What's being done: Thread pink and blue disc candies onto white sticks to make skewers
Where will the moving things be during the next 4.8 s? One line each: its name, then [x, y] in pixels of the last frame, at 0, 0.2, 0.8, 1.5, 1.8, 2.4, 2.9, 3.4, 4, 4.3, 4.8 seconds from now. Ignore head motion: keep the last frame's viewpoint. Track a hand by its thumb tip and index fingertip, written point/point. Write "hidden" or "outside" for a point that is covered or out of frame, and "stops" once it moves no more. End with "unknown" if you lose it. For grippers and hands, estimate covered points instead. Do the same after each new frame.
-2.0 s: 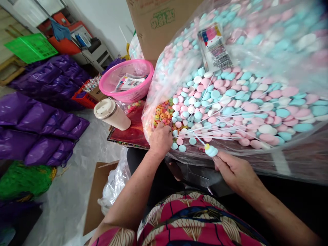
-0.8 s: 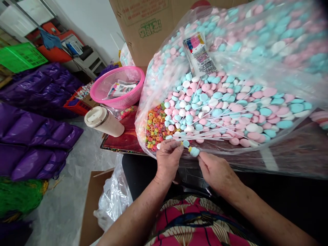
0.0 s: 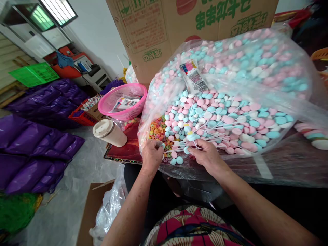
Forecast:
blue candy skewer: [191, 136] [193, 129] [201, 132] [204, 157] [203, 158] [199, 158] [195, 158] [201, 150] [189, 157] [193, 161] [196, 157]
blue disc candy: [187, 150] [183, 144] [190, 142] [180, 141] [182, 142] [185, 145] [184, 147] [196, 144] [184, 154] [188, 158] [192, 153]
orange ring candy: hidden hidden hidden hidden hidden hidden hidden hidden [173, 145] [179, 147] [188, 150]
left hand: [163, 145]/[163, 144] [178, 142]/[175, 139] [197, 147]/[190, 140] [183, 143]/[178, 137] [183, 147]/[181, 139] [185, 151]/[186, 142] [183, 135]/[188, 142] [185, 143]/[181, 138] [174, 148]/[171, 147] [179, 157]/[179, 152] [168, 143]/[169, 143]
right hand: [186, 148]/[186, 147] [186, 142]/[186, 142] [191, 143]/[193, 143] [212, 164]/[209, 172] [213, 166]/[211, 171] [208, 167]/[208, 173] [205, 168]/[205, 175] [208, 158]/[207, 162] [200, 166]/[199, 172] [206, 173]/[205, 177] [206, 166]/[208, 174]

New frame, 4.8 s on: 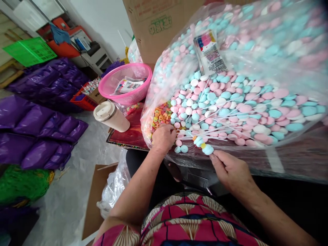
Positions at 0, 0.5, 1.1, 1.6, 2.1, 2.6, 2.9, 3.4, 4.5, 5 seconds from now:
blue candy skewer: [203, 146] [204, 146] [207, 148] [207, 146] [204, 148] [182, 140] [192, 134] [207, 128] [210, 148] [204, 147]
blue disc candy: [199, 141] [199, 142] [201, 144] [201, 142] [199, 144] [178, 137] [189, 129] [203, 123] [206, 144] [202, 143]
blue disc candy: [177, 150] [177, 150] [177, 150] hidden hidden hidden [177, 142] [202, 134] [193, 129] [193, 132]
blue disc candy: [184, 149] [184, 149] [184, 149] hidden hidden hidden hidden [201, 136] [193, 131] [193, 135]
orange ring candy: [195, 138] [194, 139] [197, 141] [197, 139] [194, 141] [173, 134] [184, 126] [199, 117] [200, 139] [197, 138]
left hand: [172, 130]/[174, 130] [195, 137]/[190, 136] [196, 136]/[190, 133] [192, 136]/[191, 133] [191, 140]/[193, 137] [178, 149]/[176, 147] [178, 146]/[181, 141] [205, 139]/[205, 134] [196, 133]/[192, 125] [190, 139]/[191, 129]
right hand: [214, 156]/[214, 164] [216, 158]/[214, 165] [221, 160]/[218, 166] [219, 159]/[220, 169] [213, 161]/[213, 168] [188, 150]/[191, 152] [192, 144]/[192, 148] [209, 141]/[209, 133] [225, 160]/[223, 170] [216, 159]/[216, 171]

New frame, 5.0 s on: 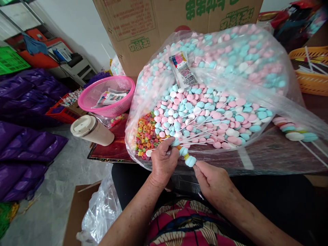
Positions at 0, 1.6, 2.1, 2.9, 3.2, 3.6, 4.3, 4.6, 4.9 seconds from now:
blue candy skewer: [186, 155] [183, 148] [204, 137] [215, 138] [218, 137] [222, 137] [224, 134] [242, 131] [307, 125]
blue disc candy: [183, 152] [179, 148] [185, 139] [195, 137] [197, 137] [198, 138] [213, 136] [218, 135] hidden
blue disc candy: [175, 142] [174, 142] [191, 128] [197, 126] [199, 125] [206, 125] [216, 124] [219, 123] [229, 124]
blue disc candy: [176, 144] [175, 144] hidden hidden hidden hidden hidden [214, 127] hidden
orange ring candy: [179, 148] hidden hidden hidden [194, 131] [200, 131] [210, 131] [213, 130] hidden
left hand: [173, 149]/[174, 139] [168, 132]/[176, 140] [179, 114]/[184, 124] [198, 141]/[189, 128] [196, 149]/[189, 129] [192, 149]/[190, 132] [192, 107]/[193, 127] [204, 114]/[205, 117] [211, 136]/[208, 136]
right hand: [196, 166]/[198, 178] [188, 162]/[189, 173] [196, 154]/[193, 161] [212, 160]/[203, 158] [213, 160]/[209, 169] [216, 162]/[221, 181] [202, 157]/[201, 167] [239, 153]/[229, 157] [291, 139]/[291, 142]

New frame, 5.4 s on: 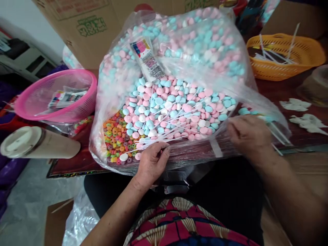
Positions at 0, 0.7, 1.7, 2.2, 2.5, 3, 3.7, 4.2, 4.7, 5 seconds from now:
white skewer stick: hidden [188, 116] [155, 134] [158, 135] [158, 136] [163, 135] [161, 136] [154, 146] stops
blue disc candy: [214, 119] [239, 117] stops
white disc candy: hidden hidden [144, 140] [147, 141] [147, 140] [145, 137] [144, 138] [132, 138] [133, 139] hidden
blue disc candy: hidden hidden hidden hidden hidden [150, 139] [145, 140] [135, 140] [136, 141] [143, 143]
left hand: [169, 150]/[171, 149] [155, 137]/[151, 137] [147, 142]/[144, 136] [148, 147]/[147, 138] [146, 148]/[148, 138] [148, 142]/[147, 134] [151, 144]/[146, 132] [138, 142]/[135, 134] [139, 144]/[136, 137] [143, 150]/[143, 139]
right hand: [222, 126]/[221, 124] [190, 124]/[192, 126] [144, 137]/[150, 138] [149, 141]/[150, 139] [148, 141]/[154, 138] [149, 136]/[149, 136] [147, 136]/[152, 137] [159, 153]/[153, 145] [162, 156]/[156, 147] [165, 159]/[161, 153]

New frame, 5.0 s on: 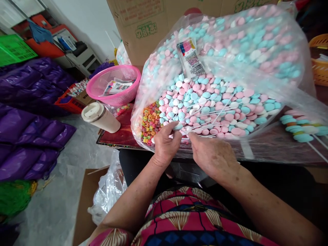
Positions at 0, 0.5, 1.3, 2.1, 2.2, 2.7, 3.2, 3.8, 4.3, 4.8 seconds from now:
white skewer stick: [187, 132] [193, 140] [179, 139] [196, 136] [199, 135] [177, 138] [179, 141] [180, 138] [180, 138] [178, 141]
white disc candy: hidden hidden [181, 140] [200, 134] [203, 133] [179, 138] [181, 142] [183, 138] [182, 139] [180, 141]
blue disc candy: [178, 126] [182, 133] [183, 142] [202, 136] [205, 136] [182, 140] [183, 143] [186, 140] [185, 141] [183, 144]
yellow ring candy: hidden hidden hidden hidden hidden [161, 134] [169, 135] [180, 136] [180, 137] [178, 140]
left hand: [177, 132]/[179, 123] [186, 139]/[187, 131] [154, 124]/[153, 123] [178, 141]/[179, 142] [165, 131]/[165, 131] [160, 133]/[159, 131] [169, 141]/[170, 138] [152, 126]/[152, 127] [164, 127]/[161, 129] [169, 132]/[166, 130]
right hand: [197, 143]/[191, 139] [197, 145]/[194, 147] [187, 145]/[189, 153] [205, 140]/[211, 148] [205, 140]/[212, 148] [186, 144]/[187, 151] [188, 149]/[187, 153] [187, 144]/[190, 152] [187, 145]/[187, 151] [187, 148]/[186, 154]

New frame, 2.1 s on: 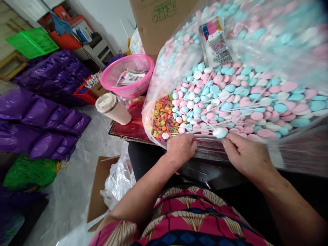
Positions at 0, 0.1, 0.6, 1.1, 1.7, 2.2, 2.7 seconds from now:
white skewer stick: [213, 134] [217, 133] [191, 135] [192, 138] [194, 134] [193, 135] [192, 137]
white disc candy: [219, 132] [222, 131] [193, 135] [194, 139] [197, 134] [197, 136] [194, 138]
blue disc candy: [221, 135] [225, 134] [196, 137] [197, 140] [200, 137] [200, 138] [197, 141]
yellow ring candy: hidden hidden [173, 129] [182, 130] [194, 133] [194, 133] [191, 136]
left hand: [192, 138]/[192, 138] [177, 126]/[177, 126] [172, 127]/[171, 125] [181, 136]/[183, 134] [164, 120]/[163, 120] [177, 121]/[173, 123] [183, 127]/[179, 125]
right hand: [225, 139]/[231, 148] [225, 139]/[232, 149] [201, 142]/[202, 149] [202, 147]/[201, 151] [202, 141]/[205, 150] [202, 142]/[201, 149] [202, 146]/[200, 152]

